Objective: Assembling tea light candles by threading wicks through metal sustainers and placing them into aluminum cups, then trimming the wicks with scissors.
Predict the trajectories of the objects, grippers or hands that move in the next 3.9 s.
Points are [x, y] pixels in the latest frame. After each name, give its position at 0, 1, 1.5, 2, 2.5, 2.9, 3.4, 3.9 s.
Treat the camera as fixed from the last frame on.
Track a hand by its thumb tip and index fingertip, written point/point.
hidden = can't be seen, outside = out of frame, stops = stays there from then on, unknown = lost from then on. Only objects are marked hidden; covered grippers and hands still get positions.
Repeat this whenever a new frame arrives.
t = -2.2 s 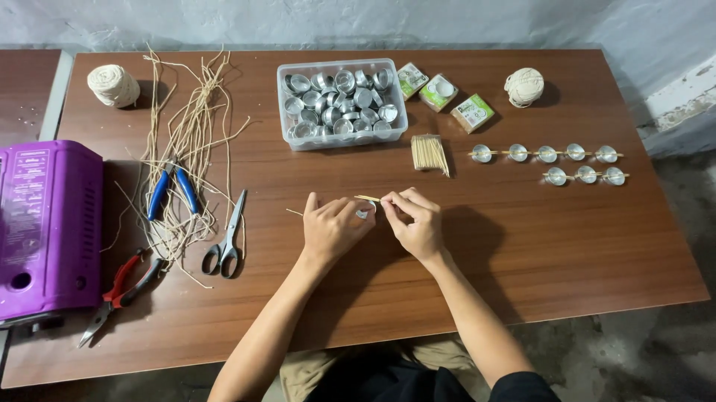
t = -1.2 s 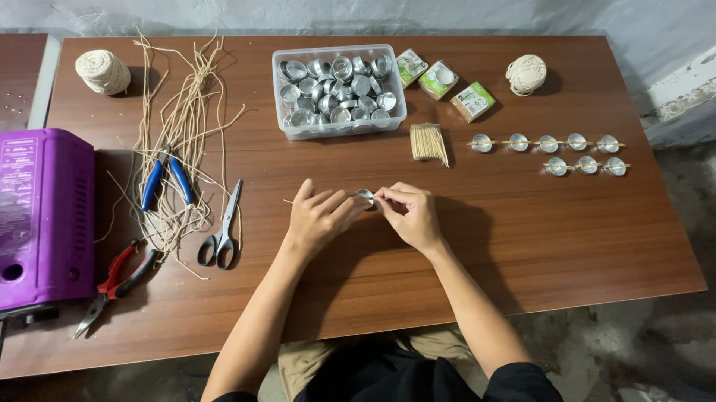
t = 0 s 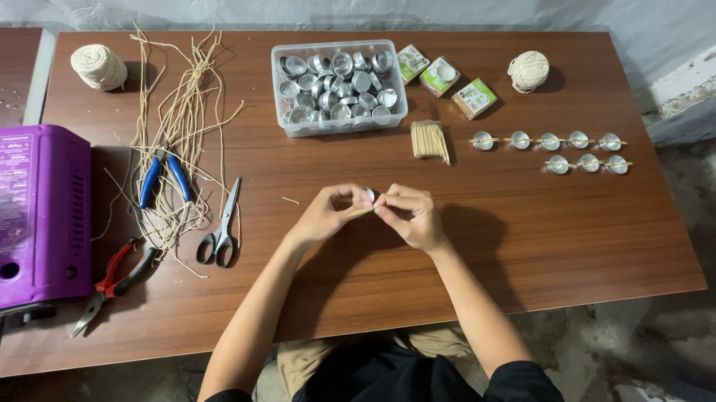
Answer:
pair of wooden toothpicks: [367, 209] [370, 188] [370, 194] [363, 211] [356, 229] [361, 214] [368, 196] [365, 195]
left hand: [372, 204]/[365, 207] [375, 200]/[370, 193] [368, 197]/[365, 194] [365, 209]/[360, 210] [366, 216]/[367, 225] [377, 208]/[377, 201] [366, 198]/[370, 195] [369, 194]/[369, 194]
right hand: [376, 206]/[374, 209] [384, 190]/[381, 188] [379, 194]/[378, 192] [374, 207]/[369, 204] [368, 219]/[368, 219] [380, 209]/[379, 213] [379, 198]/[377, 204] [379, 195]/[377, 194]

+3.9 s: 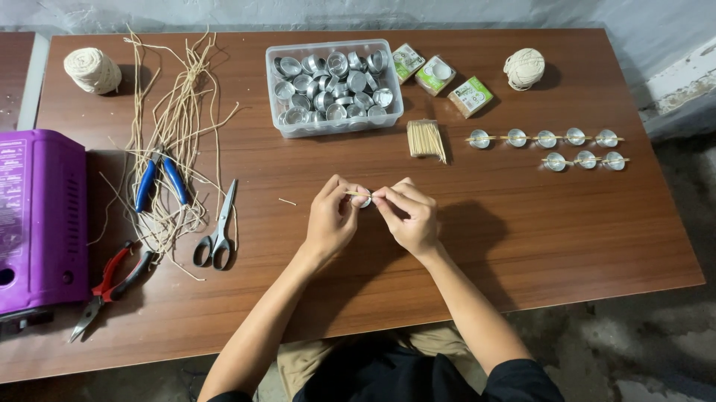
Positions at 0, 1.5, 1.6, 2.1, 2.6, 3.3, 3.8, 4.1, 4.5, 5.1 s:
pair of wooden toothpicks: [361, 195] [365, 199] [365, 190] [328, 190] [334, 181] hidden hidden hidden hidden hidden
left hand: [366, 194]/[365, 195] [364, 194]/[351, 199] [364, 196]/[359, 195] [323, 173]/[321, 170] [329, 189]/[318, 187] [353, 188]/[352, 182] [341, 183]/[340, 179] [355, 182]/[353, 175] [370, 196]/[366, 191] [379, 198]/[373, 196]
right hand: [376, 196]/[374, 194] [379, 202]/[376, 199] [376, 207]/[374, 201] [384, 192]/[376, 183] [382, 188]/[378, 178] [385, 183]/[386, 181] [384, 183]/[383, 185] [387, 180]/[387, 180] [376, 189]/[378, 182] [386, 190]/[386, 190]

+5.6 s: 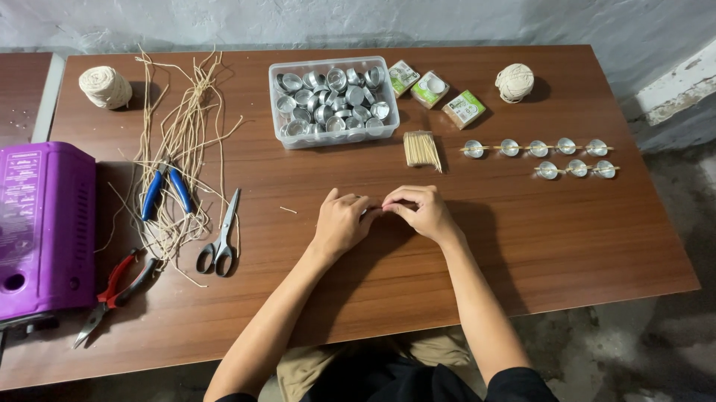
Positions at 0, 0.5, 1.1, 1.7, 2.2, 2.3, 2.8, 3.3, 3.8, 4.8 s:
left hand: [379, 212]/[374, 208] [377, 211]/[371, 208] [379, 213]/[374, 210] [369, 201]/[365, 198] [361, 194]/[360, 191] [360, 192]/[359, 191] [364, 195]/[362, 192] [365, 197]/[363, 193] [368, 200]/[367, 193] [322, 194]/[322, 189]
right hand: [383, 207]/[383, 208] [380, 206]/[382, 207] [383, 207]/[383, 208] [379, 211]/[374, 199] [374, 202]/[372, 199] [374, 202]/[371, 198] [370, 203]/[370, 198] [369, 202]/[367, 201] [369, 203]/[367, 198] [374, 202]/[372, 196]

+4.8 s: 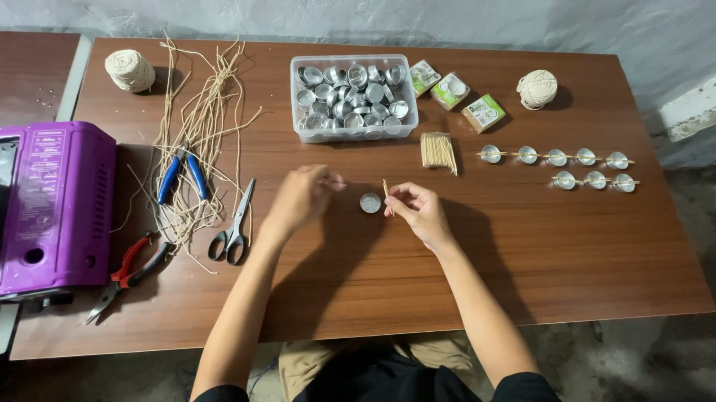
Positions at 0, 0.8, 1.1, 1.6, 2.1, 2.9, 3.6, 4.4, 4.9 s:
short wick piece: hidden [382, 196] [379, 198] hidden hidden hidden [387, 201] stops
left hand: [336, 189]/[337, 184] [388, 207]/[382, 190] [384, 202]/[377, 193] [383, 209]/[377, 194] [384, 201]/[381, 194] [386, 207]/[384, 190] [385, 209]/[383, 192] [380, 201]/[375, 189] [377, 200]/[373, 190]
right hand: [387, 200]/[386, 194] [380, 205]/[382, 194] [381, 213]/[379, 197] [381, 210]/[378, 197] [387, 205]/[386, 196] [389, 203]/[388, 194] [391, 202]/[390, 198] [398, 202]/[402, 193] [396, 207]/[401, 197]

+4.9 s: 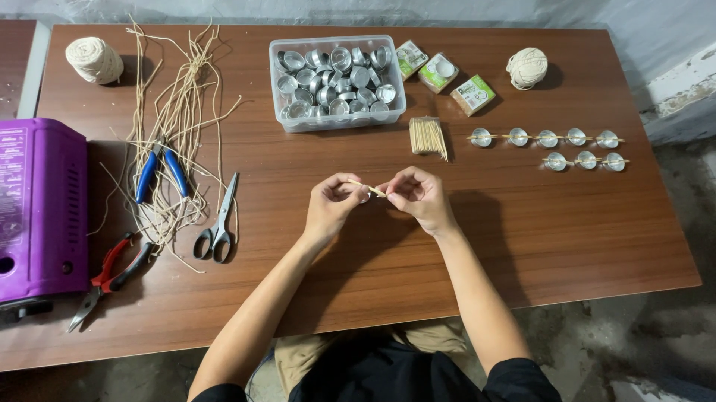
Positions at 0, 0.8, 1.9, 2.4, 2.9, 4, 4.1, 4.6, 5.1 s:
pair of wooden toothpicks: [367, 188] [380, 197] [374, 194] [375, 196] [371, 193] [374, 191] [371, 189] [369, 188] [366, 186]
left hand: [366, 190]/[361, 179] [378, 198]/[372, 185] [378, 197]/[379, 189] [379, 199]/[377, 192] [374, 194]/[372, 189] [382, 203]/[379, 200] [382, 201]/[379, 199] [378, 197]/[375, 197] [373, 190]/[370, 189]
right hand: [386, 196]/[390, 186] [385, 203]/[384, 194] [388, 208]/[391, 186] [389, 211]/[389, 187] [390, 201]/[388, 200] [384, 201]/[383, 199] [383, 202]/[382, 198] [384, 200]/[383, 197] [386, 196]/[381, 194]

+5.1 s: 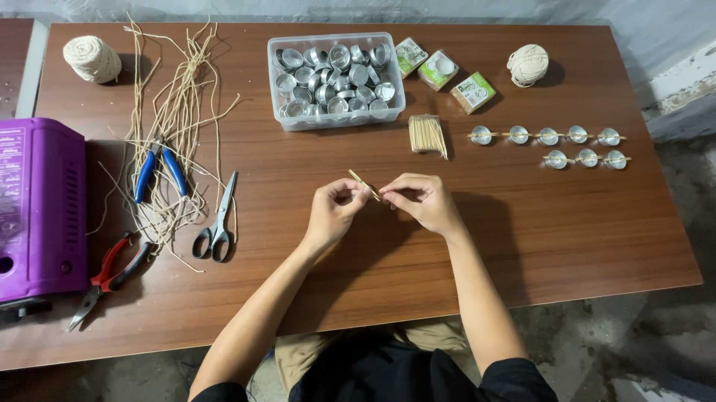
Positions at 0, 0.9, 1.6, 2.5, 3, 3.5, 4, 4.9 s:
short wick piece: hidden [378, 199] hidden [371, 184] [366, 185] [367, 184] [369, 184] [373, 183]
left hand: [372, 189]/[370, 188] [377, 195]/[376, 189] [379, 195]/[378, 190] [372, 190]/[368, 194] [369, 192]/[364, 198] [370, 191]/[361, 201] [372, 193]/[363, 204] [370, 193]/[372, 189]

